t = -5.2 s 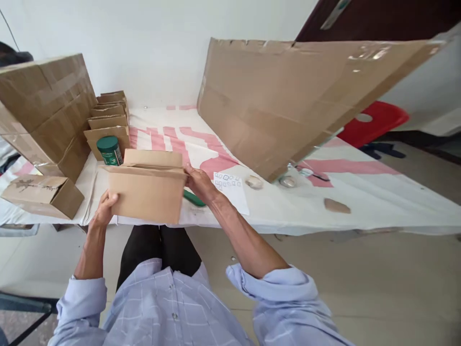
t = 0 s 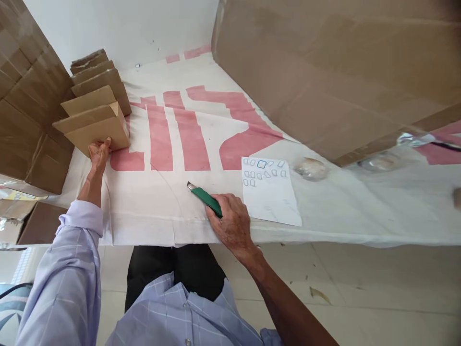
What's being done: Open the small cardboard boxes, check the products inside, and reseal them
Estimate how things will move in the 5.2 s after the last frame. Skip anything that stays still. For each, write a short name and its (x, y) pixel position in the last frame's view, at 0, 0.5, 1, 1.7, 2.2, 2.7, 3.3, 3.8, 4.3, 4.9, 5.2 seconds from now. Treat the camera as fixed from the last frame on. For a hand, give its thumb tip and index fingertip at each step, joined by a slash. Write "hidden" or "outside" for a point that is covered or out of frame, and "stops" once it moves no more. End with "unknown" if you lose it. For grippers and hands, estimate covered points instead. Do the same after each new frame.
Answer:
small plain cardboard box: hidden (95, 128) (89, 136) stops
small cardboard box with black seam markings: (29, 223) (29, 223) (29, 223) (23, 223) (30, 214) (36, 213) (112, 209) (123, 208) (123, 208) (151, 209) (162, 212)
green utility knife: (206, 199) (206, 198) (203, 196) (201, 197) (200, 194) (200, 193) (199, 192) (201, 194) (201, 193) (203, 195) (211, 200)

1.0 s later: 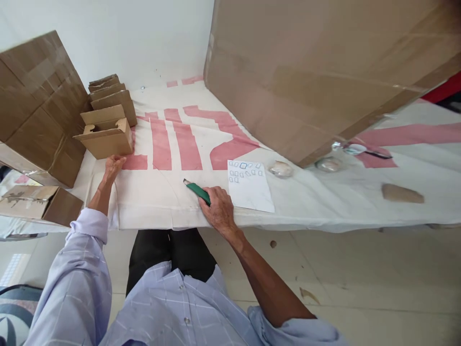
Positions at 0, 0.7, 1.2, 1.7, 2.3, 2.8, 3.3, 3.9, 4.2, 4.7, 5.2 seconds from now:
small cardboard box with black seam markings: (40, 206) (38, 209) (43, 204) (50, 203) (119, 201) (128, 201) (128, 201) (153, 201) (163, 204) stops
green utility knife: (198, 191) (197, 192) (196, 190) (196, 189) (195, 188) (196, 190) (197, 189) (198, 191) (204, 195) stops
left hand: (127, 157)/(122, 161) (76, 198)/(71, 185) (52, 220)/(57, 188) (57, 211)/(62, 184) (137, 216)/(144, 185) (114, 206)/(102, 173) (108, 216)/(99, 180) (136, 222)/(113, 191) (145, 224)/(123, 199) (144, 226)/(129, 202) (144, 223)/(132, 202)

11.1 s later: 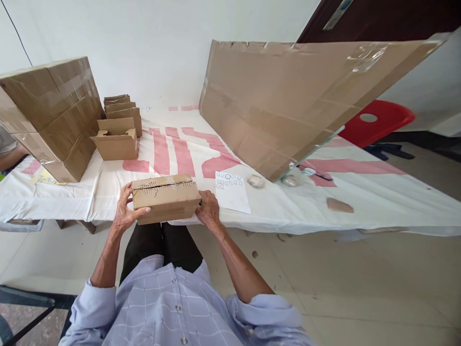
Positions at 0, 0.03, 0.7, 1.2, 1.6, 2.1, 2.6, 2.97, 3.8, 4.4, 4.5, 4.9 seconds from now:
small cardboard box with black seam markings: (166, 199) (166, 199) (165, 199) (161, 198) (158, 200) (158, 201) (158, 204) (160, 203) (158, 203) (156, 199) stops
left hand: (151, 210)/(139, 193) (151, 210)/(139, 193) (151, 210)/(139, 193) (145, 208)/(135, 193) (143, 211)/(133, 191) (141, 214)/(130, 187) (140, 217)/(132, 187) (143, 216)/(133, 187) (144, 210)/(140, 191) (139, 202)/(140, 189) stops
right hand: (196, 201)/(193, 195) (196, 201)/(193, 195) (195, 200)/(194, 195) (196, 200)/(194, 194) (195, 193)/(195, 188) (184, 181)/(182, 180) (181, 202)/(180, 195) (173, 181)/(168, 169) (166, 182)/(165, 187) (165, 173)/(168, 178) (165, 172)/(168, 177) (165, 167)/(171, 171)

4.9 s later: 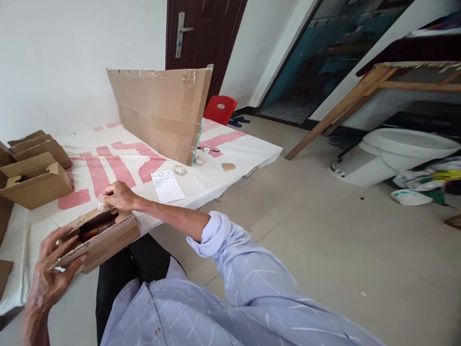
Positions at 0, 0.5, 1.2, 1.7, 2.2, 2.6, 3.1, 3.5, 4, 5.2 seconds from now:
small cardboard box with black seam markings: (99, 238) (107, 240) (102, 234) (101, 234) (102, 234) (102, 234) (112, 232) (114, 230) (104, 231) (107, 236)
crumpled ball of clear tape: (180, 170) (180, 170) (180, 170) (180, 170) (180, 170) (180, 170) (185, 180) (185, 178) (180, 174) (163, 172)
strip of clear tape: (103, 202) (103, 206) (134, 185) hidden hidden hidden hidden hidden hidden hidden
left hand: (80, 254)/(80, 240) (90, 261)/(89, 250) (86, 252)/(85, 245) (86, 250)/(81, 230) (87, 248)/(85, 240) (86, 250)/(85, 245) (98, 253)/(91, 249) (99, 253)/(91, 248) (90, 249)/(86, 241) (72, 255)/(64, 236)
right hand: (99, 201)/(105, 204) (96, 204)/(104, 202) (127, 185)/(136, 187) (183, 155)/(179, 157) (180, 166)/(179, 169) (182, 159)/(180, 162) (184, 178)/(184, 178) (184, 175)/(185, 176) (179, 174)/(180, 174) (162, 159)/(166, 166)

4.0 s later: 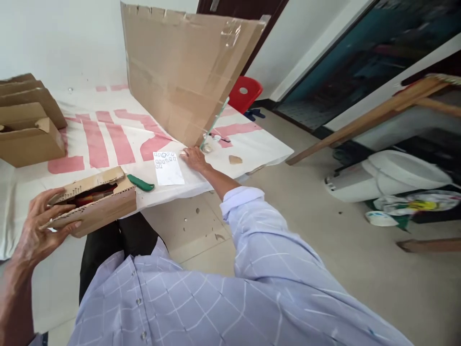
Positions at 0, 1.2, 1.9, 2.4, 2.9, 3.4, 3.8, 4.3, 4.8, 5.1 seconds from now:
crumpled ball of clear tape: (183, 156) (168, 148) (89, 253) (61, 265) (50, 281) (53, 274) (74, 257) (48, 282) (6, 325) outside
left hand: (78, 217)/(75, 209) (56, 224)/(44, 203) (125, 226)/(122, 211) (106, 231)/(105, 210) (103, 236)/(104, 226) (100, 238)/(102, 217) (112, 246)/(83, 206) (130, 259)/(76, 209) (81, 256)/(96, 198) (89, 260)/(103, 202)
right hand: (182, 155)/(183, 155) (172, 133)/(173, 143) (121, 202)/(127, 210) (120, 232)/(102, 235) (103, 240)/(101, 211) (103, 232)/(107, 210) (114, 226)/(111, 207) (112, 232)/(111, 207) (98, 252)/(85, 239) (89, 265)/(74, 251)

